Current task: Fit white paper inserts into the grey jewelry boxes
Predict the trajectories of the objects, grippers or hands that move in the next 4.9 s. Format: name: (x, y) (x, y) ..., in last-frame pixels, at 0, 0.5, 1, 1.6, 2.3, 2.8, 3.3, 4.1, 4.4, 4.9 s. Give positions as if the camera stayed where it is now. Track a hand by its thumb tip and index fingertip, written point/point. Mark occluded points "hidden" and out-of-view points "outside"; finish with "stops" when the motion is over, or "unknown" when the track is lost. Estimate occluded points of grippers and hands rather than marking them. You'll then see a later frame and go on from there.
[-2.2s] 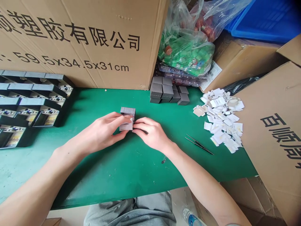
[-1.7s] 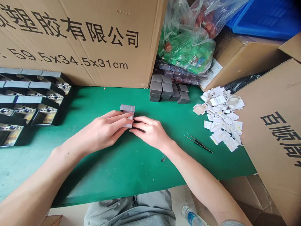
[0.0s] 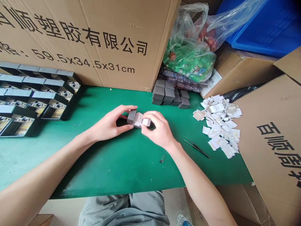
grey hinged jewelry box: (134, 118) (135, 119) (136, 118) (128, 118) (125, 118) (132, 125) (131, 126) (136, 130) (137, 131) (139, 127)
white folded box insert: (142, 121) (144, 123) (146, 120) (146, 117) (148, 121) (150, 118) stops
left hand: (135, 125)/(137, 109) (135, 126)/(137, 108) (133, 124)/(134, 101) (138, 128)/(132, 121) (123, 125)/(122, 112) (133, 133)/(138, 114) (132, 134)/(139, 117) (138, 128)/(141, 118) (139, 128)/(142, 118) (142, 128)/(144, 118)
right hand: (144, 124)/(142, 121) (146, 126)/(140, 124) (148, 124)/(144, 121) (146, 127)/(150, 121) (153, 124)/(150, 122) (140, 132)/(138, 135) (133, 136)/(139, 140) (135, 130)/(138, 134) (135, 131)/(141, 136) (143, 125)/(142, 128)

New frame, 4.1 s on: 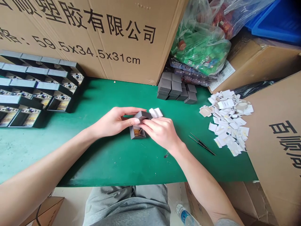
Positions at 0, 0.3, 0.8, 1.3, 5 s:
grey hinged jewelry box: (140, 124) (141, 125) (143, 121) (137, 113) (128, 105)
left hand: (143, 122)/(146, 112) (144, 123)/(147, 112) (147, 122)/(149, 112) (143, 116)/(143, 106) (132, 107)/(134, 105)
right hand: (139, 125)/(142, 128) (139, 125)/(144, 130) (147, 120)/(146, 123) (140, 117)/(144, 116) (103, 167)/(107, 164)

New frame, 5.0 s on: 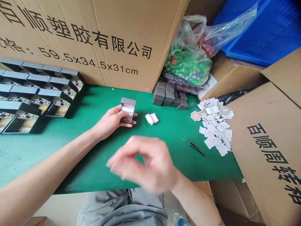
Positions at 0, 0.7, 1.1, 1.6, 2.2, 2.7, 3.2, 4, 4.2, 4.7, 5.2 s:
grey hinged jewelry box: (127, 111) (131, 116) (129, 114) (126, 110) (128, 111) (130, 113) (129, 113) (123, 111) (123, 110) (121, 111) (125, 109)
left hand: (131, 113)/(133, 111) (134, 117)/(137, 113) (135, 115)/(133, 113) (137, 117)/(132, 110) (136, 116)/(132, 110) (139, 118)/(135, 112) (136, 120)/(133, 111) (132, 116)/(129, 111) (131, 115)/(128, 110) (131, 114)/(127, 110) (134, 116)/(130, 110)
right hand: (113, 162)/(114, 161) (156, 110)/(154, 112) (161, 110)/(158, 112) (157, 111)/(155, 114) (156, 111)/(154, 115) (156, 112)/(154, 115) (155, 112)/(154, 115) (155, 112)/(154, 115) stops

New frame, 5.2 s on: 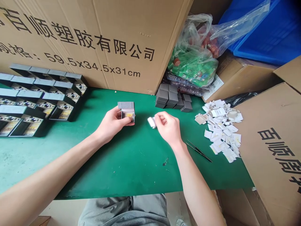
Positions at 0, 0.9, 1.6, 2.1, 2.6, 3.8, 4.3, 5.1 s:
grey hinged jewelry box: (127, 112) (128, 111) (130, 109) (131, 109) (130, 108) (132, 109) (141, 119) (145, 117)
white folded box insert: (152, 122) (153, 122) (150, 125) (149, 126) (140, 132) (148, 132) (144, 126) (142, 123)
left hand: (136, 119)/(133, 112) (138, 116)/(133, 113) (138, 121)/(133, 106) (138, 122)/(133, 108) (137, 120)/(133, 109) (137, 121)/(133, 108) (142, 132)/(141, 110) (143, 133)/(144, 111)
right hand: (156, 116)/(155, 120) (149, 123)/(154, 120) (148, 130)/(146, 120) (145, 129)/(152, 116) (151, 127)/(149, 125) (144, 136)/(143, 127) (141, 129)/(140, 123) (138, 129)/(137, 120)

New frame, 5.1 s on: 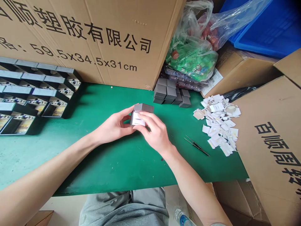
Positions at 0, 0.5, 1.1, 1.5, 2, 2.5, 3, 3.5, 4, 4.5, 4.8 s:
grey hinged jewelry box: (142, 113) (139, 110) (134, 108) (139, 113) (137, 113) (134, 113) (136, 113) (135, 112) (135, 114) (134, 113) (131, 109)
white folded box insert: (139, 119) (137, 115) (135, 113) (139, 118) (138, 120) (137, 120) (139, 120) (137, 120) (138, 121) (137, 120) (135, 115)
left hand: (140, 129)/(141, 107) (138, 114)/(140, 111) (136, 114)/(136, 105) (142, 122)/(138, 111) (143, 121)/(137, 110) (139, 115)/(136, 109) (140, 115)/(138, 110) (139, 113)/(138, 110) (142, 117)/(138, 111) (140, 114)/(139, 111) (136, 110)/(134, 108)
right hand: (135, 125)/(134, 116) (142, 121)/(135, 117) (142, 119)/(137, 116) (143, 114)/(144, 117) (142, 114)/(142, 116) (142, 115)/(140, 116) (146, 115)/(141, 115) (142, 114)/(140, 113) (143, 114)/(144, 113) (141, 112)/(143, 110) (139, 115)/(144, 118)

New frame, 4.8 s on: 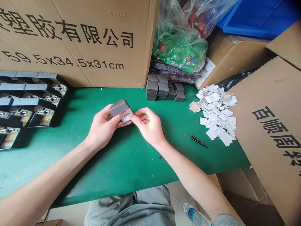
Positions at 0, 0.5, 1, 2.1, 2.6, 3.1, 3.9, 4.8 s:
grey hinged jewelry box: (121, 110) (122, 109) (126, 112) (128, 115) (128, 115) (129, 112) (131, 114) (131, 113)
white folded box insert: (127, 116) (126, 115) (128, 116) (130, 122) (128, 122) (129, 115) stops
left hand: (125, 111)/(125, 109) (126, 110)/(128, 107) (132, 121)/(131, 109) (130, 115)/(133, 113) (131, 116)/(132, 112) (130, 114)/(133, 109) (132, 115)/(135, 113) (133, 116)/(133, 108)
right hand: (129, 115)/(136, 118) (130, 116)/(134, 115) (129, 117)/(133, 110) (130, 114)/(131, 111) (128, 117)/(129, 113) (125, 119)/(129, 109) (127, 117)/(128, 113) (128, 116)/(129, 112)

